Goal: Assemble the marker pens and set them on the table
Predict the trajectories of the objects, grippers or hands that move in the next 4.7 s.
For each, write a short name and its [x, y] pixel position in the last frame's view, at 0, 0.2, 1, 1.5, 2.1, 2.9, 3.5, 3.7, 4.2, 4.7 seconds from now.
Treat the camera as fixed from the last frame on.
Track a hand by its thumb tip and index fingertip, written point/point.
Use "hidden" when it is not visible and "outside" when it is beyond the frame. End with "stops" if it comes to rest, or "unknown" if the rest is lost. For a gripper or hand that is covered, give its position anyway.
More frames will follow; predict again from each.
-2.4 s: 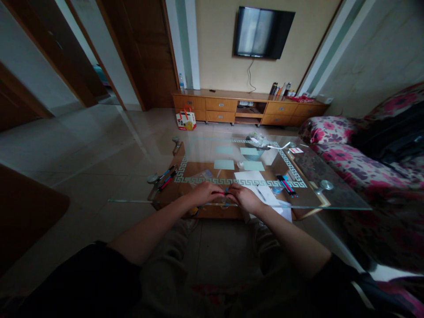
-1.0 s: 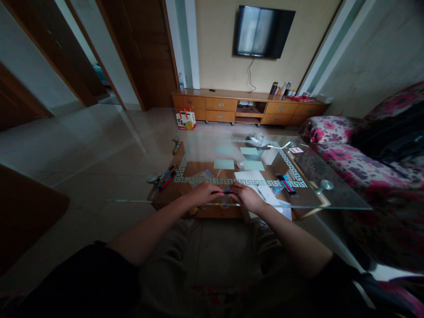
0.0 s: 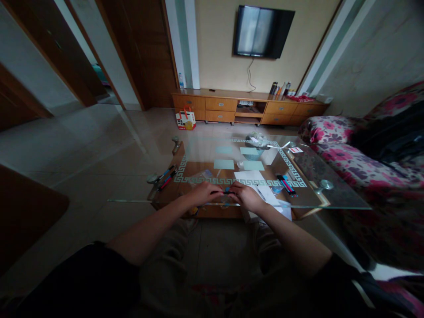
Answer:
black marker cap: hidden hidden [242, 186] [266, 179] [262, 183] stops
left hand: [223, 195]/[223, 197] [223, 195]/[223, 197] [218, 189]/[217, 191] [217, 189]/[217, 191] [218, 190]/[218, 192] [219, 190]/[218, 191] [222, 196]/[221, 194] stops
right hand: [230, 195]/[228, 194] [230, 196]/[228, 194] [242, 186]/[239, 183] [266, 180]/[265, 176] [263, 186]/[259, 178] [260, 186]/[262, 176] [231, 193]/[228, 189] [229, 193]/[229, 195] [230, 194]/[232, 195] [231, 193]/[232, 194]

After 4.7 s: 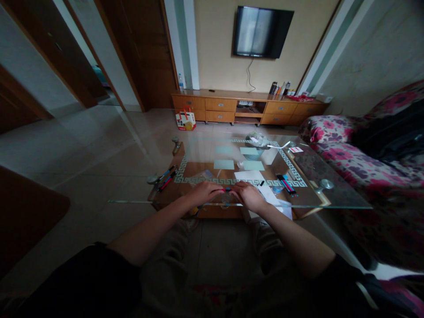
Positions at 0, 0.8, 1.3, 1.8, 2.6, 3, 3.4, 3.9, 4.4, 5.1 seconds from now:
left hand: [223, 193]/[224, 195] [223, 192]/[225, 194] [222, 194]/[227, 191] [223, 194]/[228, 193] [222, 194]/[228, 192] [222, 195]/[228, 192] [223, 195]/[228, 192] [223, 194]/[227, 192] [222, 193]/[227, 190] [221, 189]/[226, 184]
right hand: [231, 194]/[232, 194] [231, 193]/[230, 191] [232, 193]/[231, 190] [232, 192]/[229, 191] [231, 194]/[229, 190] [232, 193]/[230, 190] [231, 193]/[229, 189] [231, 193]/[230, 190] [233, 191]/[231, 188] [238, 186]/[234, 182]

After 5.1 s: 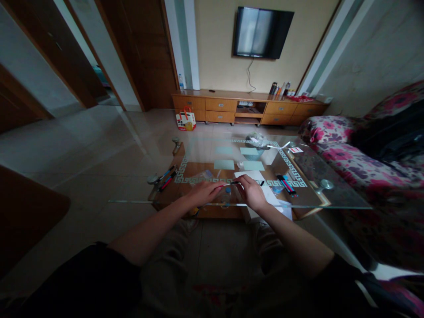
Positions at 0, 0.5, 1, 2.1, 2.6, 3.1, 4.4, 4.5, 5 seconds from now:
black marker grip section: [235, 183] [240, 181] [256, 174] [256, 182] [256, 182] hidden [256, 183] stops
right hand: [238, 186]/[234, 182] [241, 183]/[238, 180] [259, 176]/[256, 172] [260, 181]/[252, 175] [259, 182]/[252, 175] [253, 180]/[251, 169] [234, 194]/[229, 180] [234, 194]/[229, 180] [238, 189]/[235, 179]

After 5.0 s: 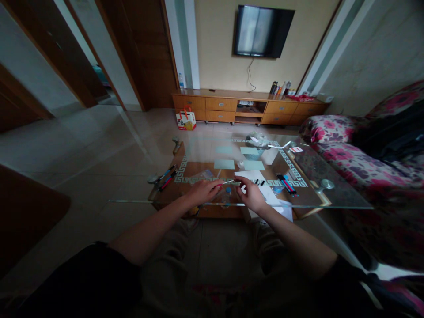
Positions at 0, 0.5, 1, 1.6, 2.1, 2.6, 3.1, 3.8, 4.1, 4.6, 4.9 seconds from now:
right hand: [239, 188]/[235, 178] [245, 182]/[243, 180] [255, 176]/[254, 170] [253, 186]/[251, 182] [253, 186]/[251, 182] [251, 184]/[249, 180] [235, 193]/[227, 180] [232, 197]/[226, 178] [233, 195]/[230, 175] [234, 195]/[228, 177] [237, 190]/[235, 174]

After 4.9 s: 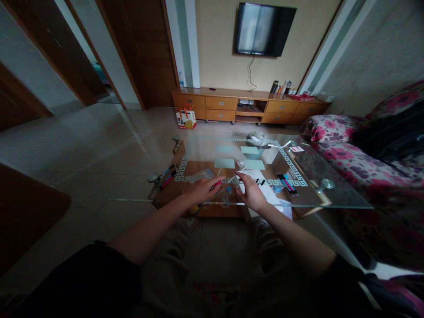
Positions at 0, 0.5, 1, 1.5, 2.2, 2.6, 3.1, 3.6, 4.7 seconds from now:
pink marker barrel: [216, 185] [216, 185] [216, 185] [216, 185] [216, 185] [217, 185] [218, 186] [220, 185] [236, 181]
left hand: [220, 186]/[225, 178] [219, 187]/[224, 178] [219, 187]/[224, 178] [219, 187]/[224, 179] [220, 187]/[224, 179] [220, 188]/[225, 180] [222, 188]/[226, 182] [223, 174]/[220, 176] [232, 181]/[231, 182]
right hand: [237, 189]/[236, 173] [240, 187]/[240, 175] [247, 190]/[243, 181] [251, 192]/[247, 186] [252, 192]/[248, 189] [252, 191]/[248, 189] [249, 188]/[246, 186] [233, 195]/[229, 186] [243, 183]/[241, 179]

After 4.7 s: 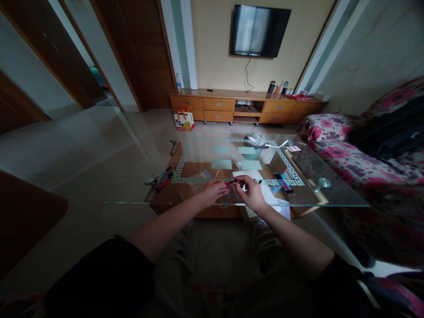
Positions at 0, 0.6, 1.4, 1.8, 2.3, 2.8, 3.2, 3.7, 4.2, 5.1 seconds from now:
pink marker barrel: [231, 182] [237, 180] [237, 186] stops
right hand: [237, 184]/[236, 180] [241, 182]/[240, 179] [240, 192]/[235, 188] [241, 192]/[237, 188] [245, 189]/[244, 186] [244, 191]/[244, 191] [244, 188]/[243, 190] [245, 189]/[244, 191] [245, 189]/[244, 190] [241, 179]/[241, 182]

